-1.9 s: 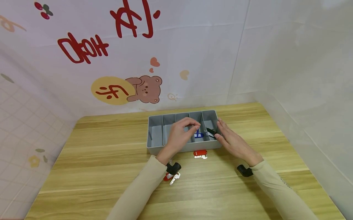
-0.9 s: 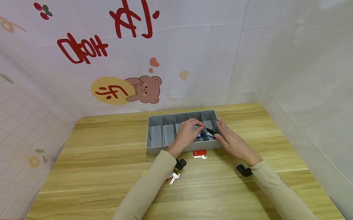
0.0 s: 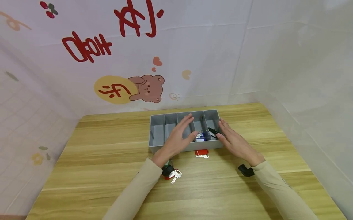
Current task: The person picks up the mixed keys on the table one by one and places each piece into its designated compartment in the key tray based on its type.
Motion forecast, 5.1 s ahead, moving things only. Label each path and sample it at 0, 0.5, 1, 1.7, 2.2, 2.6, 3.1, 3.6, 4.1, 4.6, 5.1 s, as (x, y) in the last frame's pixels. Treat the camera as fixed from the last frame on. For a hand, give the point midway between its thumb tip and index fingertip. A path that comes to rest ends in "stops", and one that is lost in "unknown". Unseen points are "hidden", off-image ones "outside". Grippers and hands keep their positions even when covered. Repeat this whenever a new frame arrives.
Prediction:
key with red tag: (174, 175) (174, 175) (174, 175) (174, 175) (174, 175) (174, 175) (174, 176) (172, 177) (172, 177) (176, 168) (177, 161)
left hand: (196, 125) (192, 140) (188, 154) (184, 170) (180, 174) (179, 173) (177, 174) (177, 174) (177, 172) (179, 167) (181, 158)

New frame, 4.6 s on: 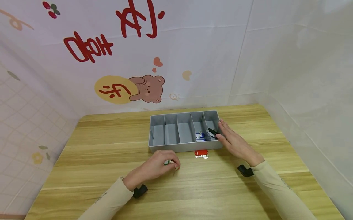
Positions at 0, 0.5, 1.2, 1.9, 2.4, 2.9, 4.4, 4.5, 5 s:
key with red tag: (176, 168) (177, 161) (184, 146) (187, 133) (189, 132) (186, 132) stops
left hand: (179, 167) (180, 157) (187, 142) (191, 128) (192, 127) (189, 127) (160, 132) stops

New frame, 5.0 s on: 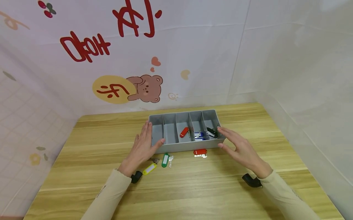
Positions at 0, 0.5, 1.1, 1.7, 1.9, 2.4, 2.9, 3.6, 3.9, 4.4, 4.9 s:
key with red tag: (200, 153) (200, 153) (200, 153) (200, 155) (201, 154) (202, 155) (202, 155) (202, 155) (204, 153) (204, 151) (201, 146)
right hand: (220, 138) (214, 148) (206, 155) (205, 156) (205, 156) (208, 158) (209, 159) (209, 156) (209, 155) (208, 151) (204, 144)

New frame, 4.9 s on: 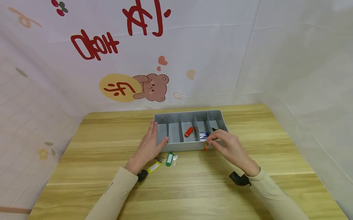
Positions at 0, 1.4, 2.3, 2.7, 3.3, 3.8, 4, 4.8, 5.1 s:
key with red tag: (207, 145) (192, 135) (191, 135) (187, 137) stops
right hand: (209, 144) (192, 130) (190, 131) (191, 127) (192, 135) (186, 149) (182, 153) (171, 158) (170, 157)

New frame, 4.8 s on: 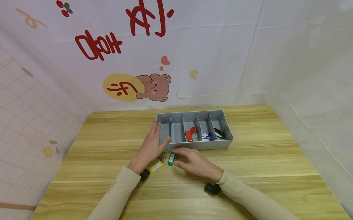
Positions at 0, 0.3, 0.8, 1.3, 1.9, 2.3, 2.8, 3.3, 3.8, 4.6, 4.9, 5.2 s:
key with green tag: (172, 159) (172, 159) (174, 162) (176, 164) (176, 164) (176, 165) (177, 166) (183, 162) (185, 159) (183, 144) (181, 137) (179, 133)
right hand: (173, 157) (172, 157) (176, 161) (179, 162) (181, 163) (181, 163) (181, 162) (184, 160) (187, 156) (184, 141) (182, 134) (181, 129)

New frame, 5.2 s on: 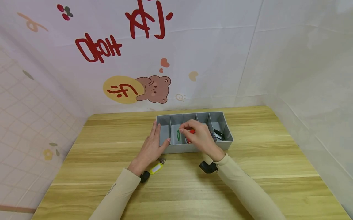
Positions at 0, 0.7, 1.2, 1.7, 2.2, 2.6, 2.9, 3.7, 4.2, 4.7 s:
right hand: (180, 131) (177, 129) (176, 130) (180, 124) (191, 128) (204, 130) (216, 131) (226, 132) stops

